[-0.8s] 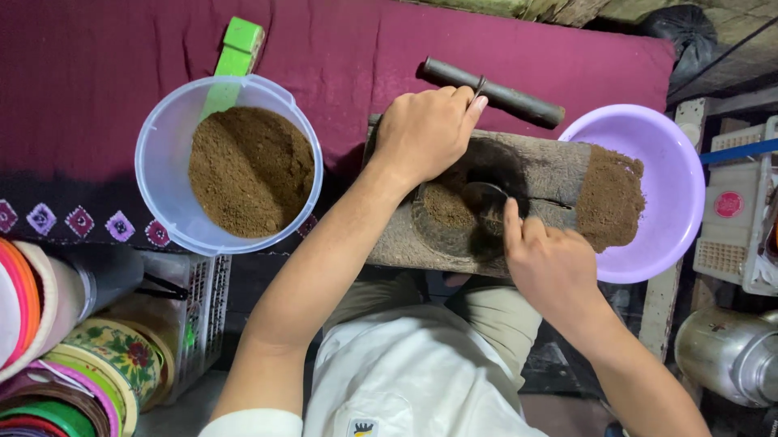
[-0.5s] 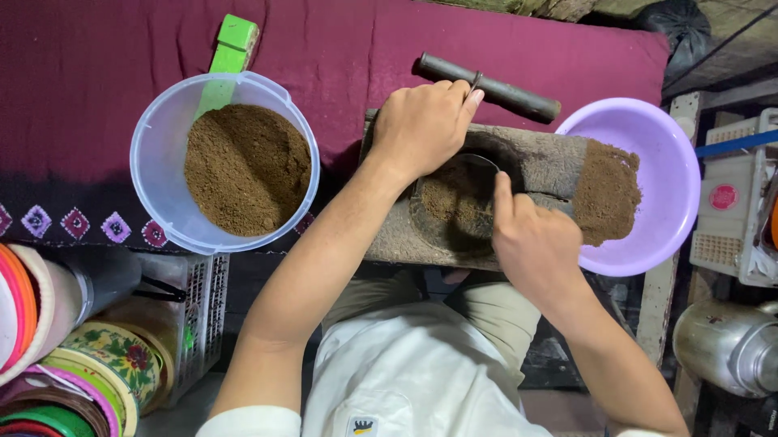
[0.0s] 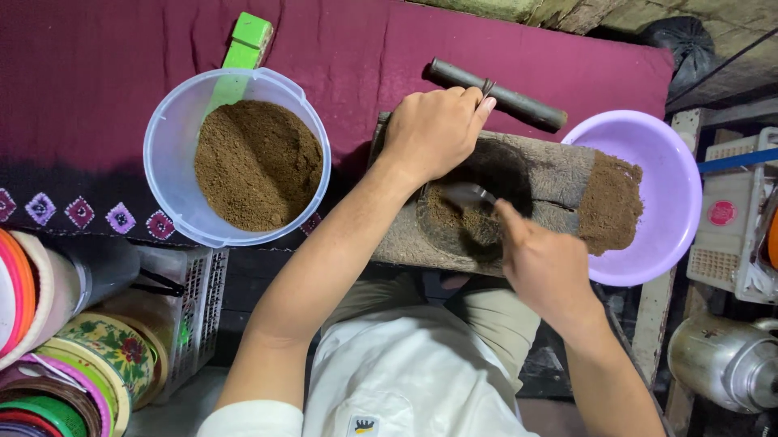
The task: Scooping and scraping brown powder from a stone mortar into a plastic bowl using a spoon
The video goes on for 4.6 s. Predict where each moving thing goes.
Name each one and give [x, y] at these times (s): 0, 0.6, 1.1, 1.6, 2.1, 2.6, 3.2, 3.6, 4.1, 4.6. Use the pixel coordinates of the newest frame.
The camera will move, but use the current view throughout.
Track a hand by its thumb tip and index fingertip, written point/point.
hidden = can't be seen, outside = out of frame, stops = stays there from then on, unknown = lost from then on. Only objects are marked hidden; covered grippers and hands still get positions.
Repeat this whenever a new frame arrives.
metal spoon with black handle: [481, 197] [495, 200] [492, 191] [484, 183] [471, 186] [482, 187] [497, 205] [496, 208] [486, 222] [473, 224]
slim all-metal spoon: hidden hidden hidden hidden hidden hidden [490, 94] [489, 108] stops
left hand: [490, 105]/[469, 115] [493, 105]/[471, 116] [492, 105]/[471, 116] [491, 104]/[470, 116] [492, 106]/[469, 118] [495, 111]/[470, 122] [496, 111]/[470, 123] [492, 116]/[470, 129] [493, 122]/[470, 128] [496, 122]/[475, 125]
right hand: [515, 237]/[499, 201] [529, 244]/[512, 211] [517, 247]/[503, 203] [512, 238]/[495, 194] [515, 233]/[487, 192] [531, 228]/[500, 193] [540, 240]/[516, 204] [537, 251]/[519, 213] [518, 256]/[509, 235] [509, 254]/[503, 241]

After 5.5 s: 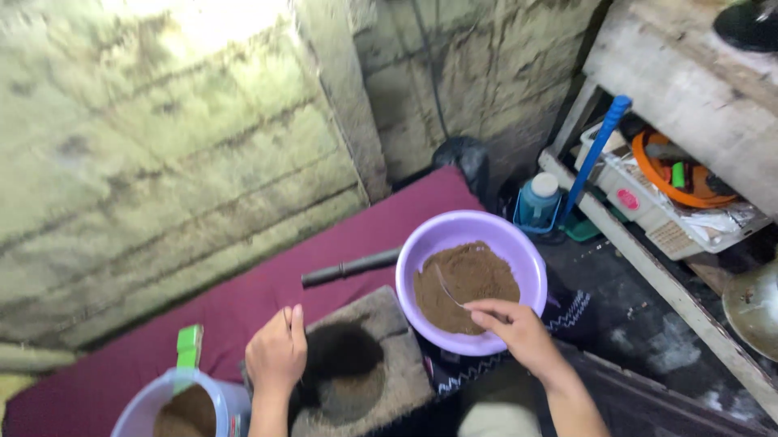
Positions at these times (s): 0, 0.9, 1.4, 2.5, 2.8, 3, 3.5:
metal spoon with black handle: [459, 301] [367, 341] [344, 335] [346, 341] stops
slim all-metal spoon: hidden [290, 328] [292, 338] [295, 356] [300, 374] stops
rectangular stone mortar: [353, 370] [337, 354] [325, 355] [331, 363] [325, 363] [329, 360] [322, 366]
left hand: [296, 311]/[290, 336] [295, 294]/[288, 316] [290, 291]/[284, 310] [292, 325]/[283, 320] [303, 374]/[248, 324] [299, 375]/[226, 330] [288, 380]/[241, 337]
right hand: [472, 317]/[464, 308] [380, 339]/[378, 330] [341, 319]/[357, 317] [348, 329]/[333, 305] [355, 347]/[353, 274] [360, 346]/[373, 265] [357, 347]/[367, 274]

